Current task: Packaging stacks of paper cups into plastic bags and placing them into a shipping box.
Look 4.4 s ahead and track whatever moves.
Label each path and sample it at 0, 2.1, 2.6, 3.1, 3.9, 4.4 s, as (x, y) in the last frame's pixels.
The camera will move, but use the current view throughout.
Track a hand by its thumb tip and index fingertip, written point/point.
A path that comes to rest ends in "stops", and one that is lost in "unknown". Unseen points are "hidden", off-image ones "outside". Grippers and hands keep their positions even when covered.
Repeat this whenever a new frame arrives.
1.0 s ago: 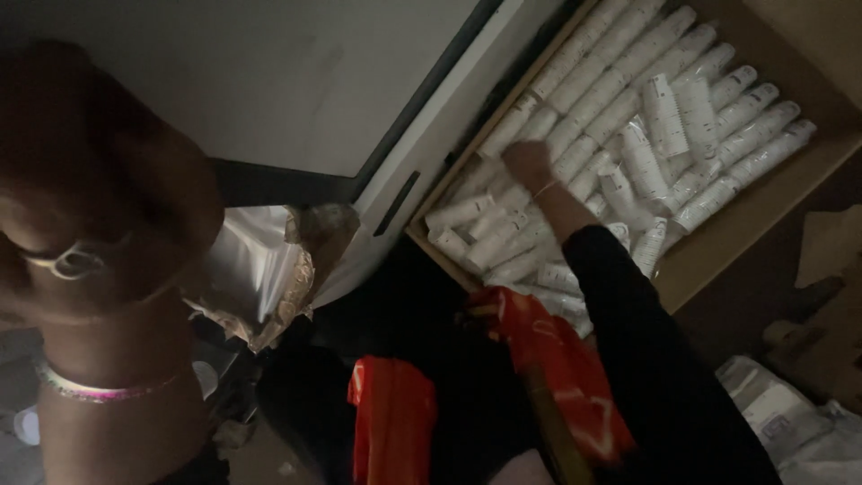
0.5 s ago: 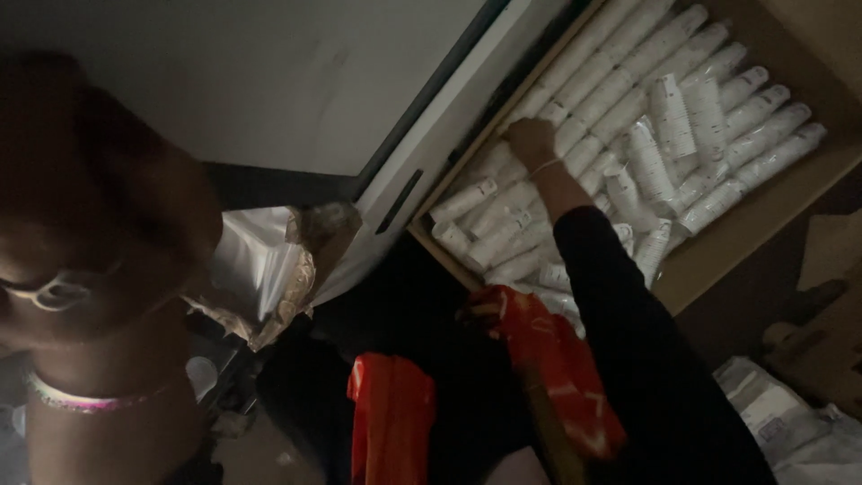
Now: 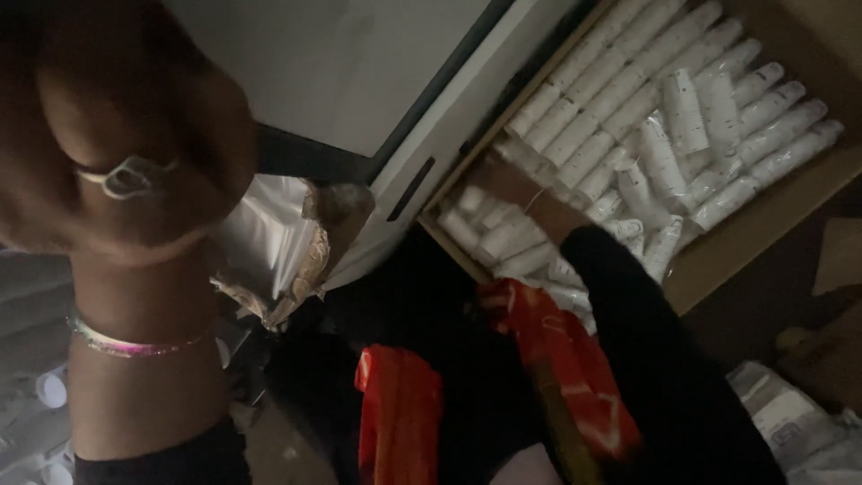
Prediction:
bagged stack of paper cups: (480, 193) (506, 154) (506, 154) (506, 154) hidden hidden
right hand: (504, 161)/(498, 149) (547, 195)/(529, 181) (561, 210)/(555, 192) (569, 220)/(543, 208) (603, 221)/(631, 190) (613, 158)/(628, 160)

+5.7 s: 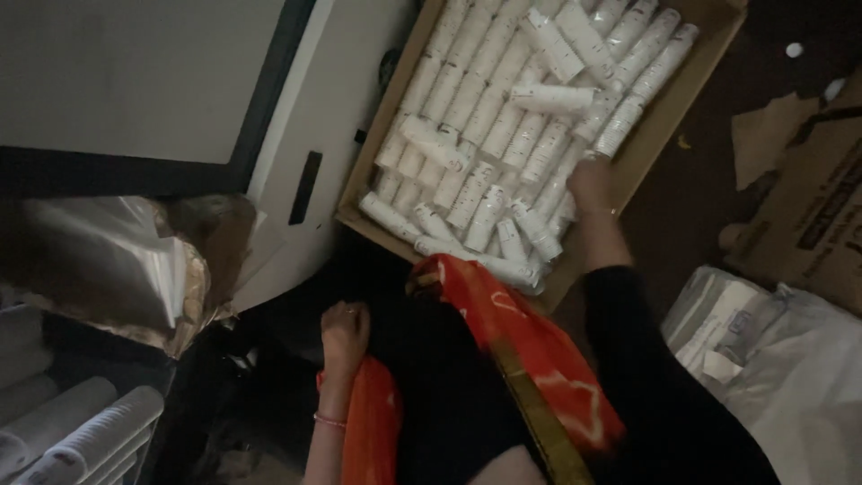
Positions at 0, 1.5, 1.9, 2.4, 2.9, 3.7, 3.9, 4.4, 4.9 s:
bagged stack of paper cups: (451, 253) (451, 253) (451, 253) (451, 253) (451, 253) (451, 253) (451, 253) (451, 253) (462, 197)
bagged stack of paper cups: (536, 229) (568, 181) (567, 156) (560, 164) stops
bagged stack of paper cups: (512, 242) (512, 242) (512, 242) (512, 242) (516, 243) (500, 237) (504, 182) (508, 188) (508, 188)
left hand: (362, 308)/(364, 309) (366, 300)/(367, 300) (366, 303)/(370, 303) (364, 304)/(367, 303) (365, 304)/(366, 301) (366, 304)/(368, 302) (366, 304)/(368, 299) (365, 300)/(368, 297) (489, 319)/(491, 320)
right hand: (570, 175)/(574, 169) (555, 180)/(561, 175) (534, 169)/(547, 169) (482, 215)/(493, 211) (504, 222)/(520, 214) (481, 220)/(495, 210) (484, 197)/(492, 196) (489, 255)/(501, 255) (472, 217)/(475, 202)

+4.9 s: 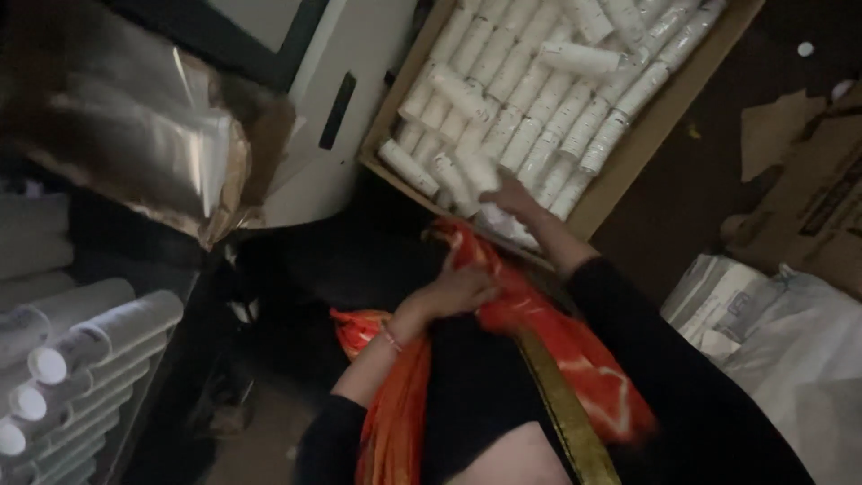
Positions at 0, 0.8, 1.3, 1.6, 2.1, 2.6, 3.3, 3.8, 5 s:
bagged stack of paper cups: (453, 182) (453, 182) (443, 176) (383, 223) (370, 232) (406, 241) hidden hidden hidden
bagged stack of paper cups: (478, 172) (478, 146) hidden hidden hidden hidden hidden hidden hidden
bagged stack of paper cups: (408, 167) (408, 167) (408, 167) (403, 202) (411, 150) (357, 170) (368, 198) (388, 180) (388, 180)
left hand: (497, 293)/(499, 295) (483, 293)/(478, 294) (422, 198)/(428, 199) (386, 212)/(370, 209) (388, 234)/(367, 213) (425, 234)/(424, 229) (514, 289)/(511, 277) (451, 308)/(435, 315) (447, 296)/(432, 305)
right hand: (484, 197)/(488, 184) (463, 201)/(476, 187) (454, 197)/(458, 175) (401, 183)/(404, 192) (406, 178)/(403, 162) (420, 177)/(393, 193) (414, 199)/(407, 188) (529, 247)/(523, 229) (477, 144)/(470, 138)

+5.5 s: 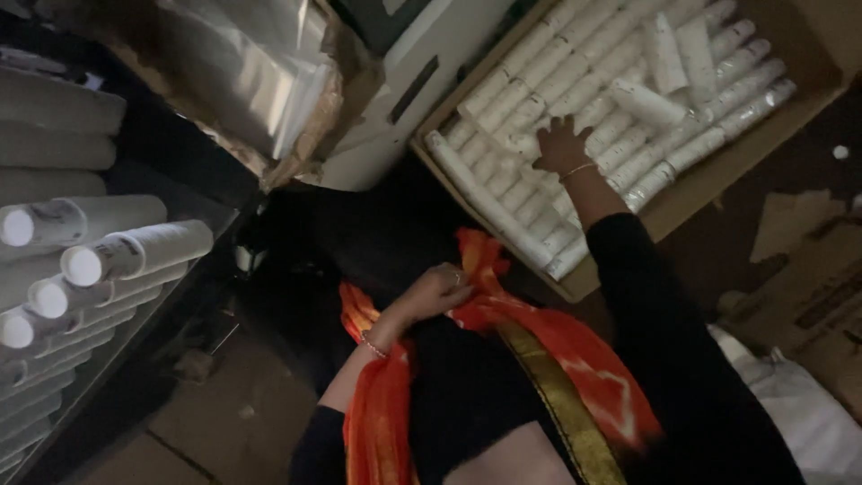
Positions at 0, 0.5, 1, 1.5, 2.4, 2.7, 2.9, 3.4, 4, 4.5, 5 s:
bagged stack of paper cups: (539, 139) (561, 141) (561, 141) hidden hidden hidden hidden hidden hidden hidden hidden
clear plastic bag: hidden hidden hidden hidden outside (357, 172) (386, 228) (371, 247) (317, 161) (358, 252) (373, 270)
stack of white paper cups: hidden hidden hidden (180, 253) (180, 253) (180, 253) (180, 253) (180, 253) (232, 220) (328, 290) (331, 316)
left hand: (472, 290)/(456, 295) (478, 286)/(463, 290) (477, 283)/(463, 286) (428, 267)/(433, 264) (362, 233)/(375, 233) (318, 189)/(304, 173) (335, 208)/(341, 202) (342, 241)/(353, 248) (283, 198)/(284, 192) (293, 219)/(289, 213) (360, 232)/(353, 219)
right hand: (539, 164)/(541, 131) (567, 269)/(576, 257) (534, 245)/(547, 230) (446, 158)/(428, 149) (329, 14)/(316, 15) (357, 141)/(343, 143) (372, 201)/(367, 214) (354, 214)/(358, 219) (250, 148)/(251, 152) (292, 219)/(283, 221) (387, 255)/(372, 229)

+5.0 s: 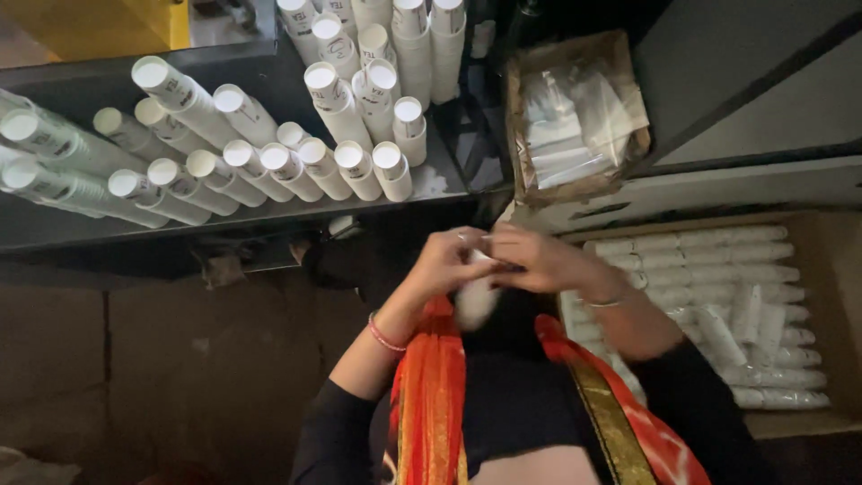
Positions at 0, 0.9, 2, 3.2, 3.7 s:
clear plastic bag: hidden (570, 132) (423, 265) (470, 284) (458, 302)
clear plastic bag: hidden (575, 146) (519, 281) (494, 283) (476, 195)
stack of white paper cups: (392, 172) (392, 172) (392, 172) (392, 172) (443, 225)
left hand: (490, 258)/(488, 246) (477, 213)/(486, 210) (420, 224)/(431, 232) (467, 268)/(459, 274) (432, 234)/(431, 232)
right hand: (498, 288)/(505, 263) (579, 130)/(582, 128) (519, 247)/(521, 243) (463, 237)/(470, 240) (460, 213)/(458, 197)

